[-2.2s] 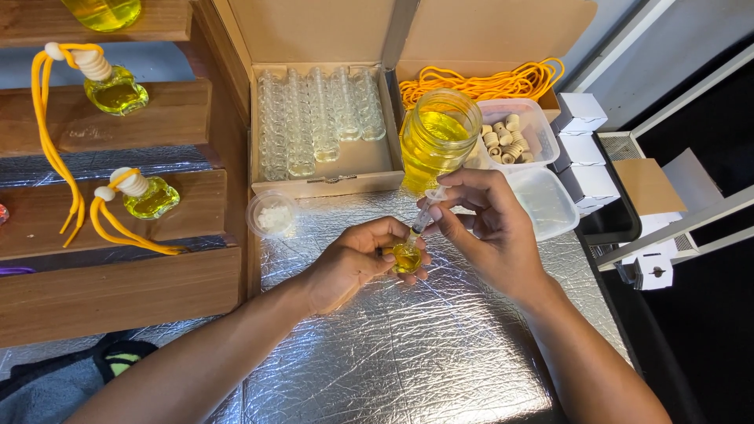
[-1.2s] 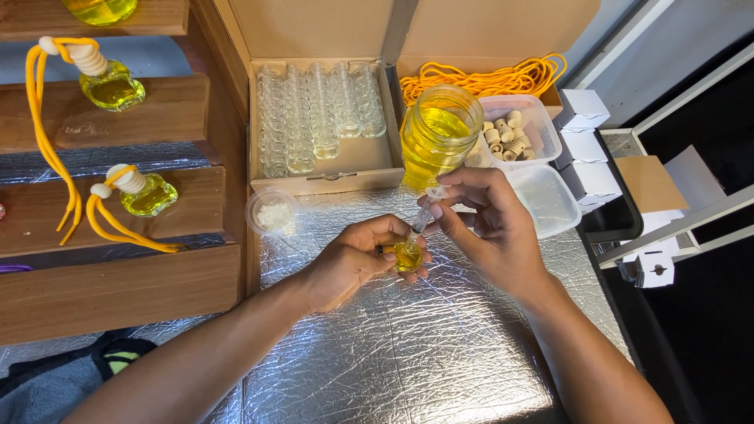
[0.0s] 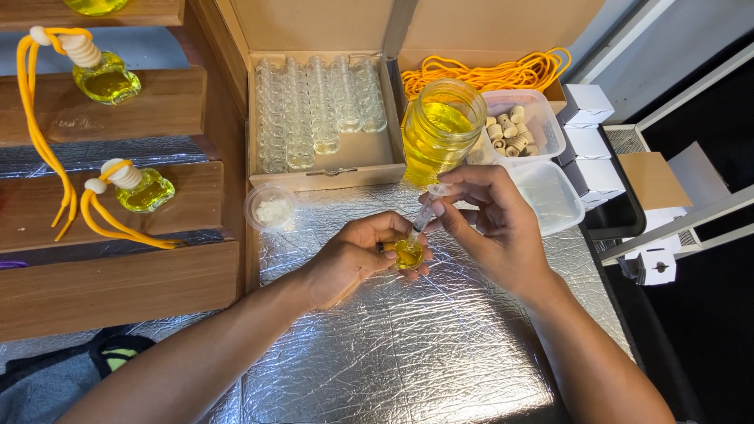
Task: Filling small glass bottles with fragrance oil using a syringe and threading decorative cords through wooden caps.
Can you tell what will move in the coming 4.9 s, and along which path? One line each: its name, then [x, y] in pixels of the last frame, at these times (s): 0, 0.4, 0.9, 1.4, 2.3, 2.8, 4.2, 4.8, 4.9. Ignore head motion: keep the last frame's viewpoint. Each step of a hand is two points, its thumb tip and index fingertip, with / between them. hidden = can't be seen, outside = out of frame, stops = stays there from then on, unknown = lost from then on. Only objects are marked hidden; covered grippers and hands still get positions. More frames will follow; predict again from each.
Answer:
clear plastic syringe: [426, 211] [426, 212] [426, 212] [426, 213] [427, 213] [426, 214] [426, 214] [443, 202] [455, 194]
right hand: [437, 210]/[443, 176] [436, 209]/[442, 173] [435, 207]/[442, 173] [435, 209]/[441, 175] [439, 210]/[445, 178] [434, 213]/[440, 179] [434, 210]/[439, 177] [451, 194]/[463, 161] [463, 186]/[477, 151]

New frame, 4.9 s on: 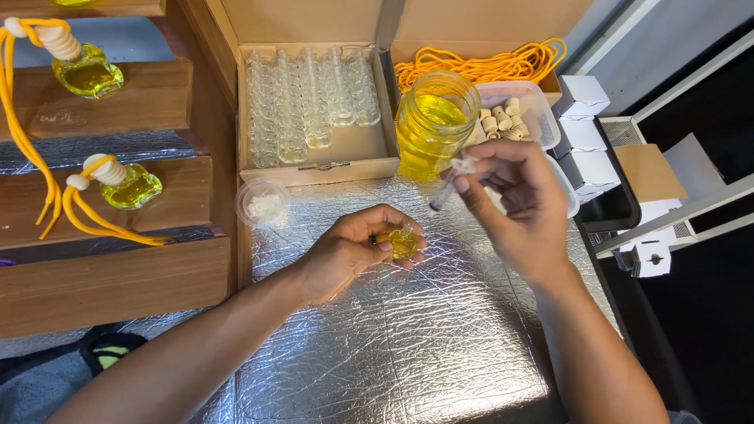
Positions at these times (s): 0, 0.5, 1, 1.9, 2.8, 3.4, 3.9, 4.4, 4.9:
small glass bottle of yellow oil: [402, 243] [402, 238] [400, 235] [388, 232] [302, 305] [301, 321] [294, 322] [305, 307] [362, 262]
clear plastic syringe: [448, 187] [548, 159] hidden hidden hidden hidden hidden hidden hidden
left hand: [390, 246]/[417, 229] [389, 244]/[419, 225] [390, 242]/[422, 224] [380, 240]/[403, 215] [284, 312]/[322, 295] [290, 326]/[320, 311] [284, 329]/[315, 311] [298, 323]/[323, 297] [353, 276]/[373, 249]
right hand: [456, 179]/[470, 144] [552, 144]/[581, 122] [516, 194]/[525, 178] [493, 164]/[492, 181] [338, 270]/[349, 267] [294, 202]/[245, 194] [255, 209]/[255, 194] [363, 247]/[348, 230] [399, 238]/[396, 221]

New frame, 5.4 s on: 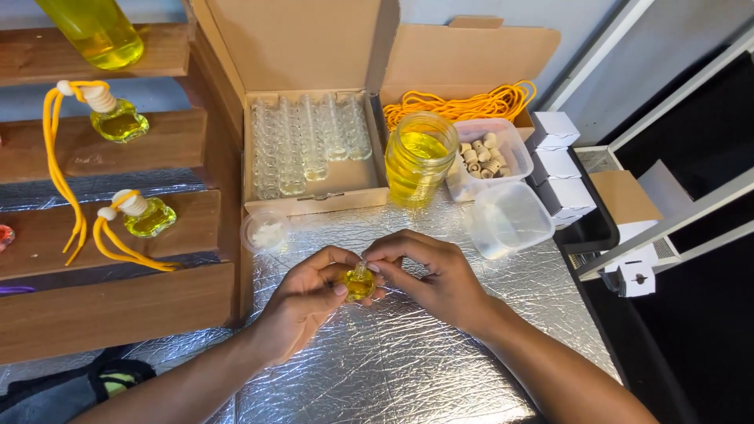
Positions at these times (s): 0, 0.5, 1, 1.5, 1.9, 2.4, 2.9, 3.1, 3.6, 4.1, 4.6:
small glass bottle of yellow oil: [358, 283] [350, 277] [358, 281] [361, 281] [360, 276] [364, 289] [363, 280] [360, 277] [360, 280] [377, 239] [379, 241]
left hand: [350, 290]/[362, 269] [343, 287]/[358, 267] [352, 285]/[366, 267] [354, 290]/[371, 261] [350, 281]/[369, 255] [353, 292]/[374, 273] [353, 280]/[379, 263] [354, 276]/[381, 260] [352, 277]/[377, 264] [353, 291]/[363, 270] [346, 387]/[380, 380]
right hand: [374, 275]/[367, 257] [358, 291]/[352, 258] [354, 305]/[356, 254] [358, 302]/[359, 256] [354, 301]/[361, 246] [354, 314]/[353, 262] [353, 301]/[350, 256] [361, 297]/[360, 244] [358, 301]/[355, 254] [367, 263]/[380, 210] [370, 265]/[380, 212]

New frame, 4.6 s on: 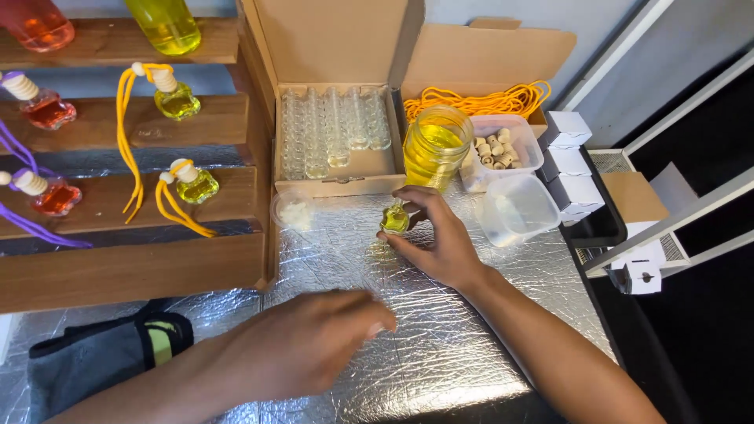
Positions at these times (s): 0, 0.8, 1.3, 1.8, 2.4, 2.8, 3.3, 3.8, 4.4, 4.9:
small glass bottle of yellow oil: [395, 219] [383, 239] [408, 218] [379, 259] [377, 251] [375, 250] [378, 238] [375, 249] stops
dark gray cloth with green patch: [106, 357] [271, 357] [392, 293] [376, 299] [368, 289] stops
left hand: [360, 337]/[390, 333] [298, 423]/[328, 377] [395, 285]/[417, 275] [359, 251]/[364, 229] [344, 226]/[357, 237] [356, 232]/[367, 227] [349, 236]/[354, 251] [361, 247]/[354, 269] [358, 235]/[352, 267] [355, 238]/[355, 256]
right hand: [385, 241]/[397, 193] [378, 264]/[380, 217] [399, 236]/[411, 193] [379, 277]/[375, 238] [377, 270]/[367, 238] [382, 266]/[367, 241] [392, 255]/[376, 231] [385, 270]/[370, 235] [383, 263]/[371, 237] [373, 268]/[380, 236]

